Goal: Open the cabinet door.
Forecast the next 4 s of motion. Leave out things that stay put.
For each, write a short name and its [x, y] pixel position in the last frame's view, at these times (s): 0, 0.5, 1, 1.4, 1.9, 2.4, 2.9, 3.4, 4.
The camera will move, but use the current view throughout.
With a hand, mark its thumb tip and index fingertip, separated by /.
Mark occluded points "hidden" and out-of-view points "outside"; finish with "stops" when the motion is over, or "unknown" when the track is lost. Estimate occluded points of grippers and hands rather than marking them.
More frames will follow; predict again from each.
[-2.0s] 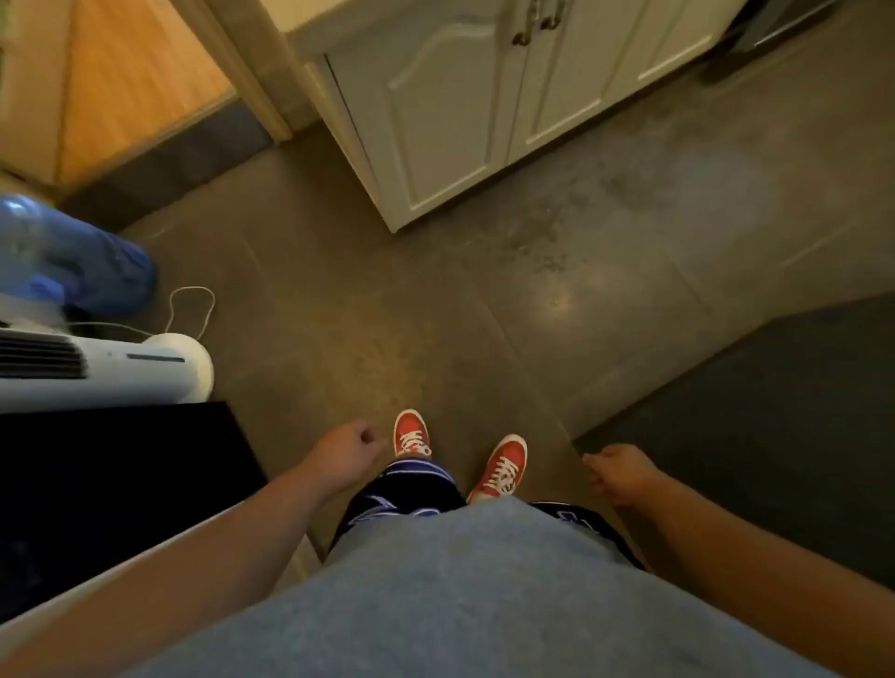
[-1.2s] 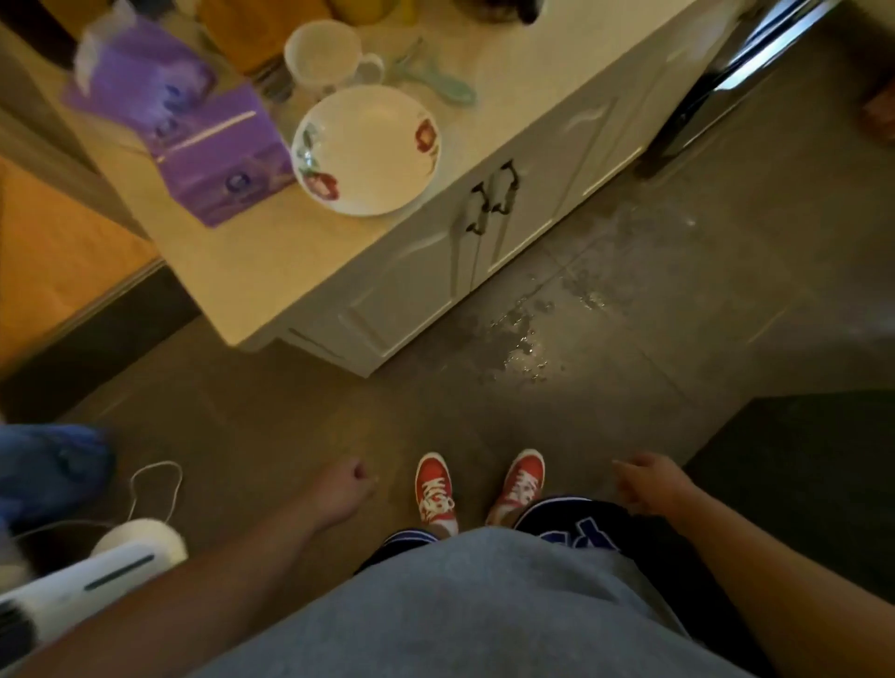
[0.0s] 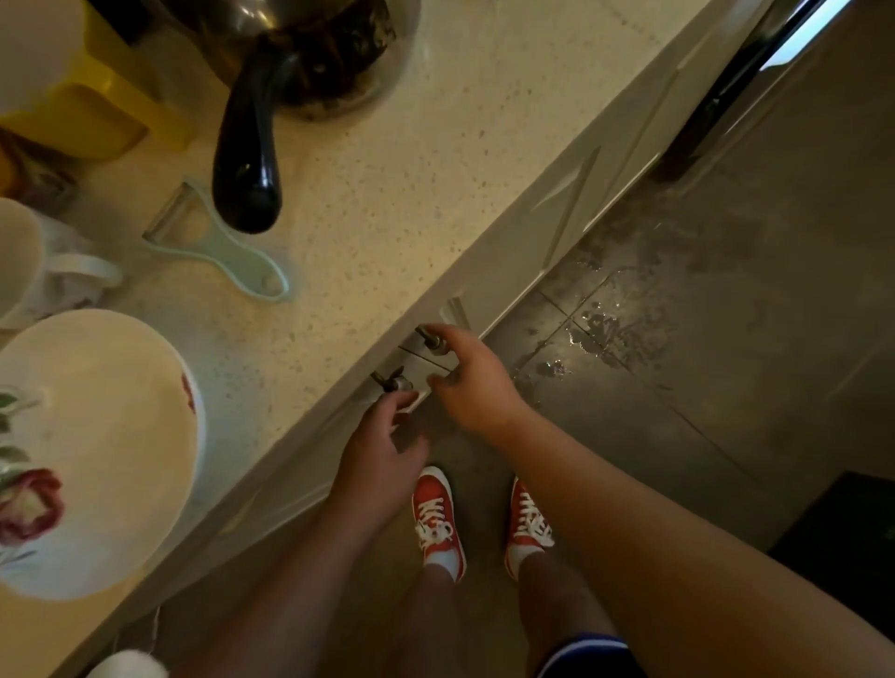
white cabinet door: [510, 259] [513, 269] [574, 266] [598, 257] [634, 238] [665, 201] [676, 180] [707, 227] [707, 227]
left hand: [426, 429]/[414, 385] [449, 435]/[422, 380] [584, 517]/[581, 428] [642, 468]/[712, 390] [775, 432]/[883, 367] [887, 378]/outside outside [675, 393]/[673, 375] [437, 413]/[406, 390]
right hand: [432, 379]/[429, 325] [452, 405]/[463, 357] [540, 424]/[586, 397] [622, 435]/[668, 414] [774, 406]/[799, 402] [875, 339]/[891, 336] outside [723, 355]/[746, 343] [449, 381]/[443, 344]

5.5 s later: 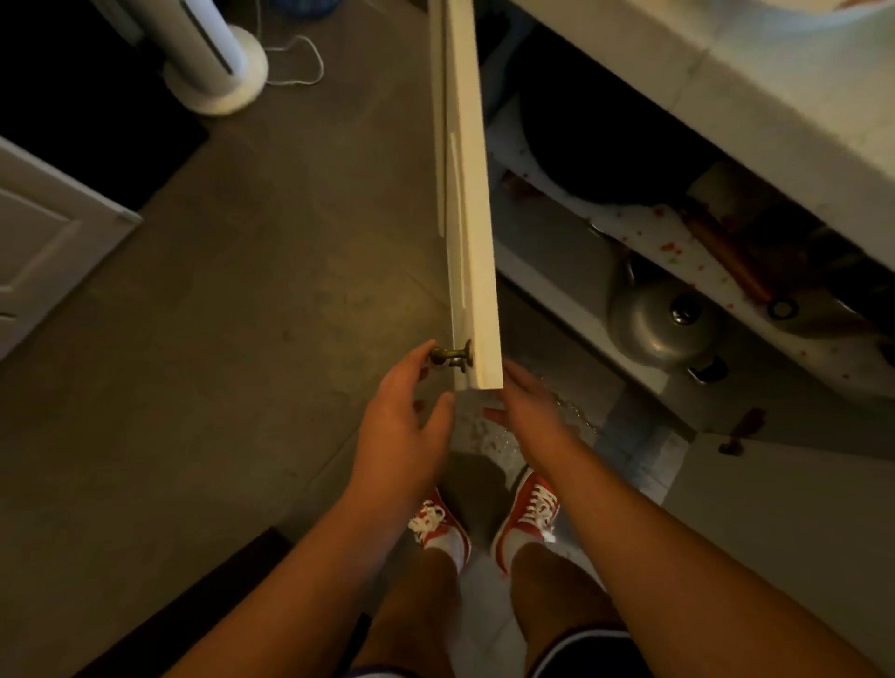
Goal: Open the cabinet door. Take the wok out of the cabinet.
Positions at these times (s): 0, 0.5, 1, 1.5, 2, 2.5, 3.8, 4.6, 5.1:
white cabinet door: [468, 196] [415, 184] [369, 175] [352, 153] [343, 190] stops
black wok with wooden handle: [608, 133] [608, 133] [608, 133] [608, 133] [608, 133] [608, 133] [606, 155] [605, 248] [801, 500]

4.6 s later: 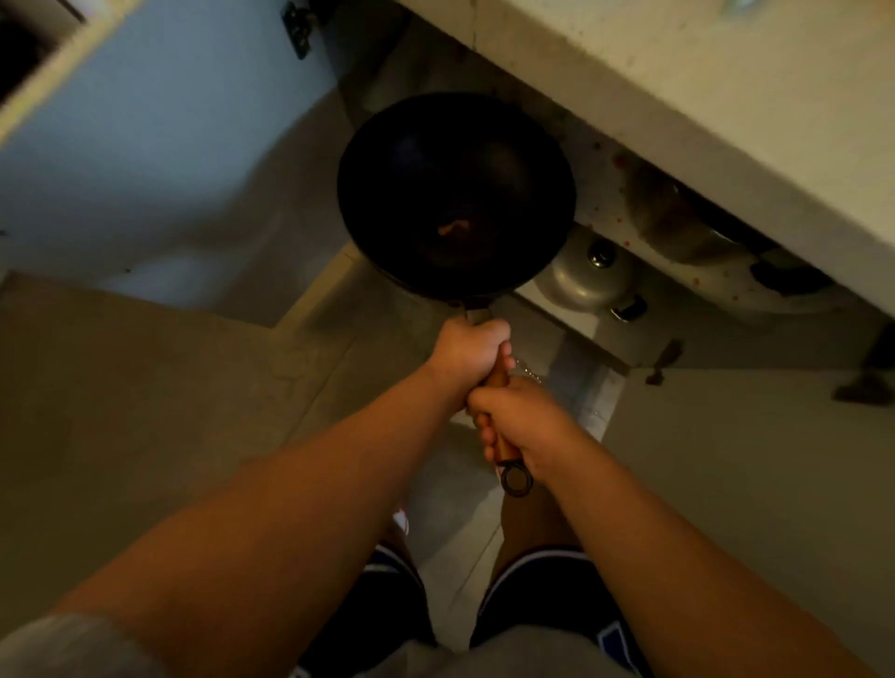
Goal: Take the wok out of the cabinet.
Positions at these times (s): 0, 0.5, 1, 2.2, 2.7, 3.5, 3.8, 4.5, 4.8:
black wok with wooden handle: [456, 199] [550, 423] outside hidden hidden hidden hidden hidden hidden
right hand: [468, 409]/[471, 410] outside outside outside outside outside outside outside unknown

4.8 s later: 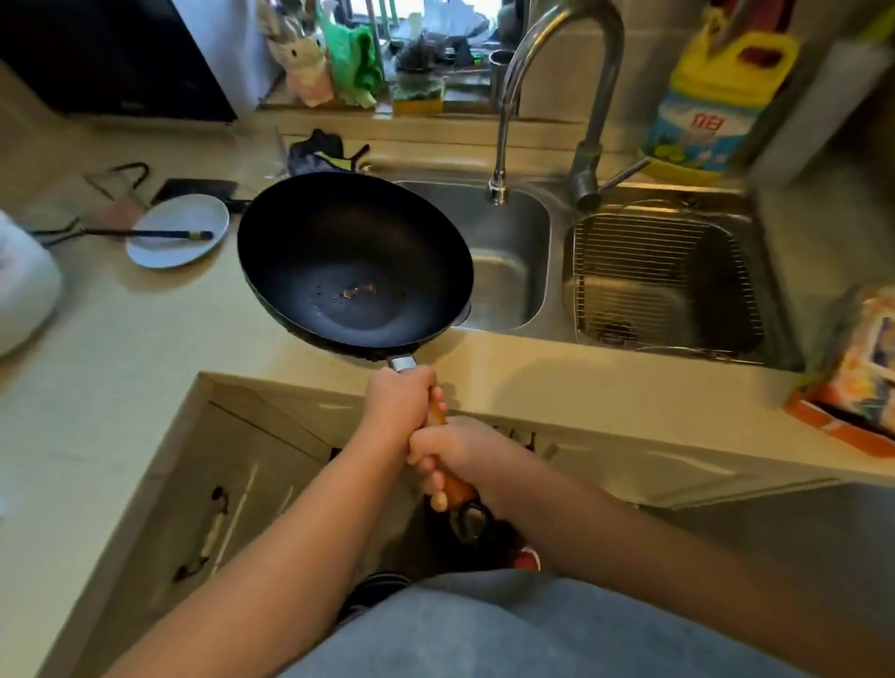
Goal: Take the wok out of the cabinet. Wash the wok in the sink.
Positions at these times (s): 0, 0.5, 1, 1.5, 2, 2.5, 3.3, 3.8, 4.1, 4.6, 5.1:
black wok with wooden handle: [355, 263] [406, 223] [428, 234] [452, 236] [457, 245] [461, 246] [461, 248] [462, 241] [459, 241] [456, 236] [434, 216]
left hand: [429, 383]/[433, 384] [444, 303]/[446, 304] [446, 294]/[442, 292] [459, 296]/[453, 291] [459, 297]/[458, 298] [459, 295]/[460, 301] [458, 297]/[460, 305] [474, 295]/[472, 303] [488, 292]/[488, 300] [509, 310]/[510, 306] [514, 302]/[511, 303]
right hand: [407, 464]/[416, 459] [411, 338]/[420, 324] [400, 305]/[406, 297] [416, 292]/[420, 306] [608, 165]/[606, 176] [625, 164]/[624, 173] [620, 176]/[618, 181] [458, 293]/[455, 323] [461, 301]/[457, 299] [490, 331]/[486, 324] [513, 341]/[503, 332]

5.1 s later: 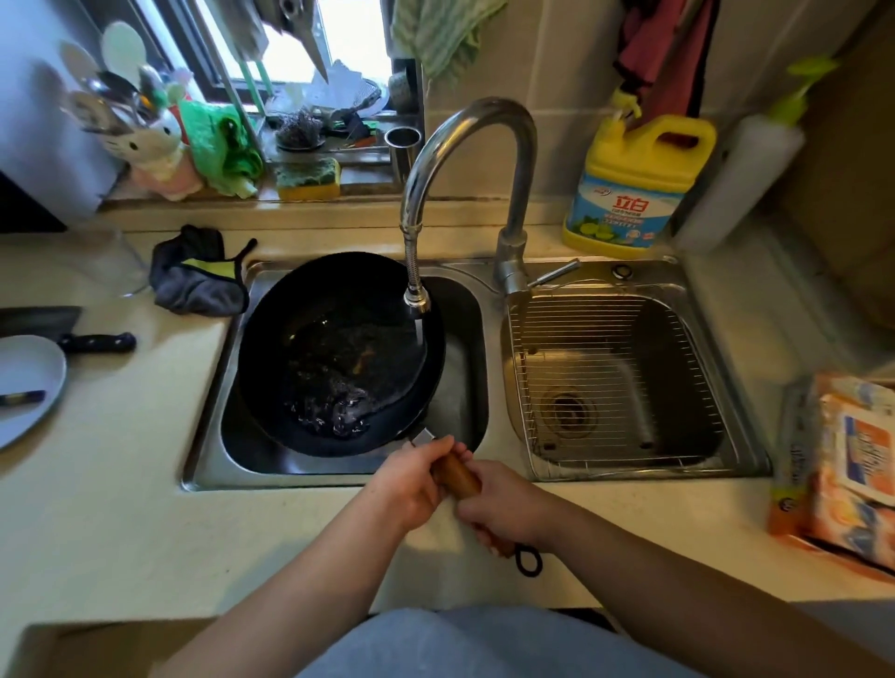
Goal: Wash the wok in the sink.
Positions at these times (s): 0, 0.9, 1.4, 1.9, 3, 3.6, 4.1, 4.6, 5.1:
black wok with wooden handle: [341, 354] [351, 351] [381, 376] [385, 372] [347, 370] [339, 366] [359, 381] [376, 369] [399, 329]
left hand: [455, 444]/[451, 444] [442, 426]/[440, 437] [461, 437]/[468, 444] [472, 443]/[481, 451] [437, 429]/[448, 445] [429, 415]/[431, 428] [442, 386]/[437, 405] [452, 377]/[447, 393] [458, 360]/[450, 375]
right hand: [461, 513]/[447, 494] [442, 500]/[439, 489] [451, 496]/[448, 493] [471, 511]/[465, 505] unknown

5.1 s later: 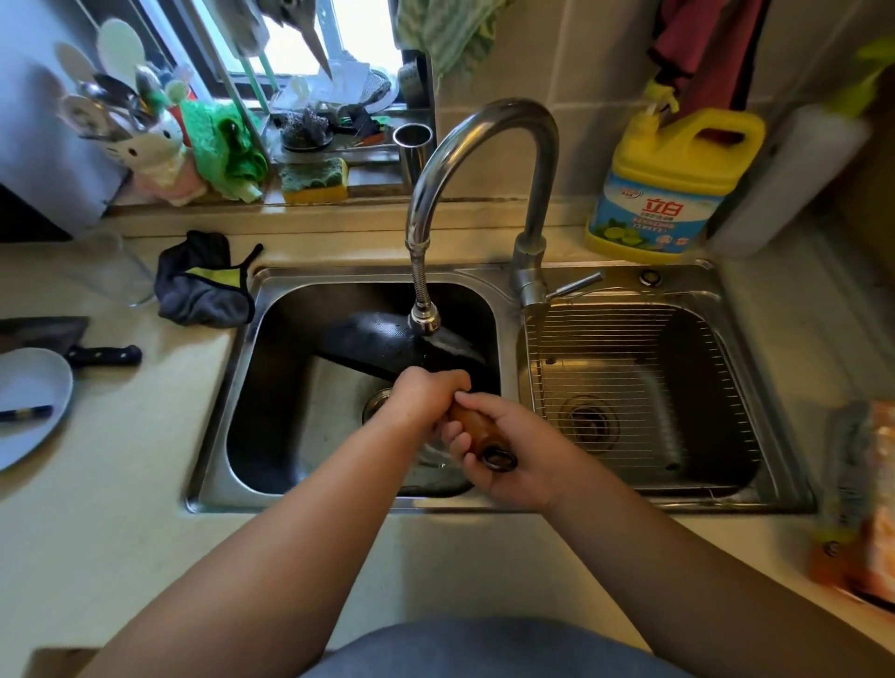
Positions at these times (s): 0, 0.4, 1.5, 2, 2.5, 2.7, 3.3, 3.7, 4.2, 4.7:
black wok with wooden handle: [406, 352] [425, 349] [403, 348] [375, 366] [354, 379] [349, 376] [340, 377] [341, 377] [339, 377] [320, 384]
right hand: [448, 398]/[427, 423] [432, 390]/[409, 415] [402, 396]/[393, 417] [380, 441]/[380, 457] [376, 458]/[385, 476] [490, 348]/[489, 369] [601, 270]/[592, 273] [598, 263]/[588, 264] [406, 444]/[388, 493] [339, 504]/[342, 494]

